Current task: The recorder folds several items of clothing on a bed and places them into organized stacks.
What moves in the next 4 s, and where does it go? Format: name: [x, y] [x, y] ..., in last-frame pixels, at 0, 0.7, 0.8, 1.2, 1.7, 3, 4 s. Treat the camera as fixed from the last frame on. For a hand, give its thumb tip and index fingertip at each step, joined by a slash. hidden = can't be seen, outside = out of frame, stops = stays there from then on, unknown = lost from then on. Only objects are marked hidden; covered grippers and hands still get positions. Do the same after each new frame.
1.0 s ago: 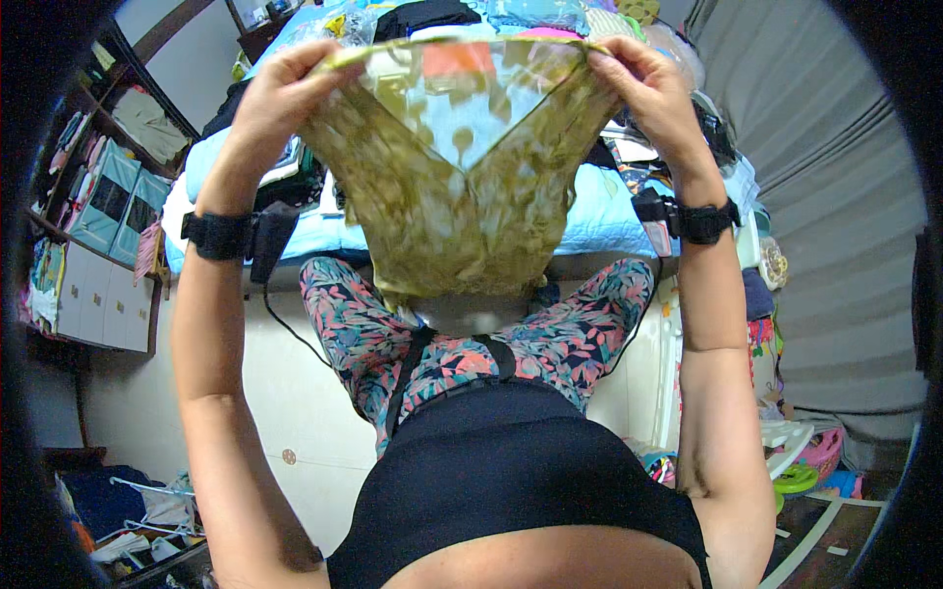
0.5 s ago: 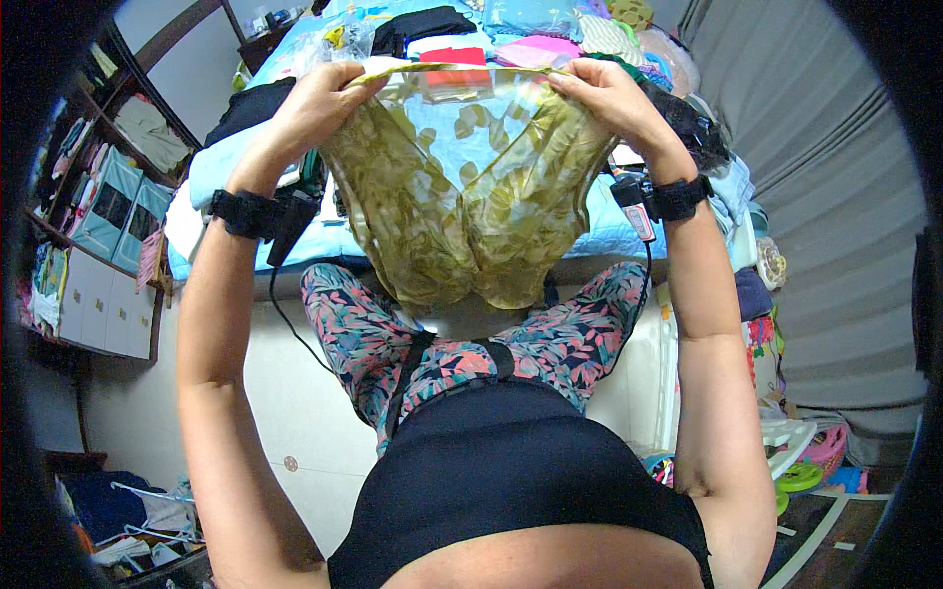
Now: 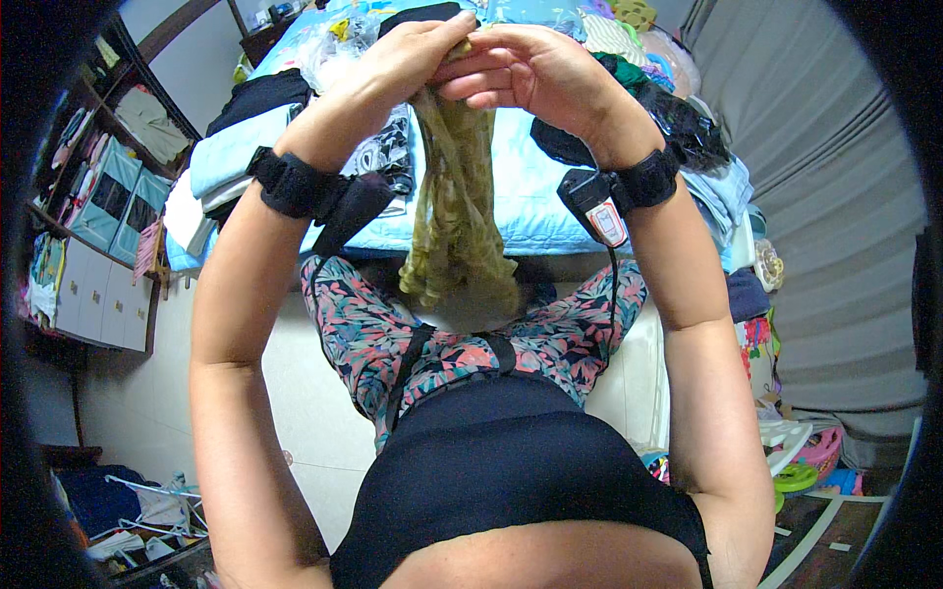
olive green floral top: [457, 184] [442, 148] [435, 154] [440, 166] [446, 277] [489, 124] [482, 160]
left hand: [485, 27]/[483, 54] outside outside [435, 12]/[462, 14] [374, 158]/[359, 177] [487, 43]/[495, 55] [472, 202]/[471, 203]
right hand: [477, 32]/[446, 55] [464, 213]/[445, 167] [458, 230]/[445, 191] [475, 191]/[440, 213] [463, 270]/[434, 270] [514, 45]/[506, 53] [493, 201]/[496, 207]

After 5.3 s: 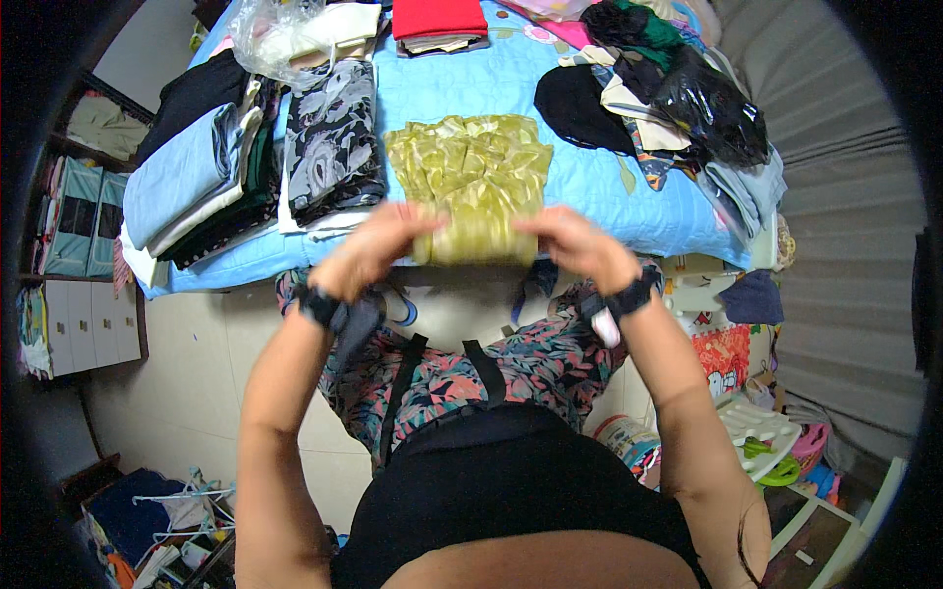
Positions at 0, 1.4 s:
olive green floral top: [470, 191] [296, 121]
left hand: [443, 222]/[447, 226] [305, 150]/[287, 150]
right hand: [516, 223]/[507, 225] [321, 75]/[312, 44]

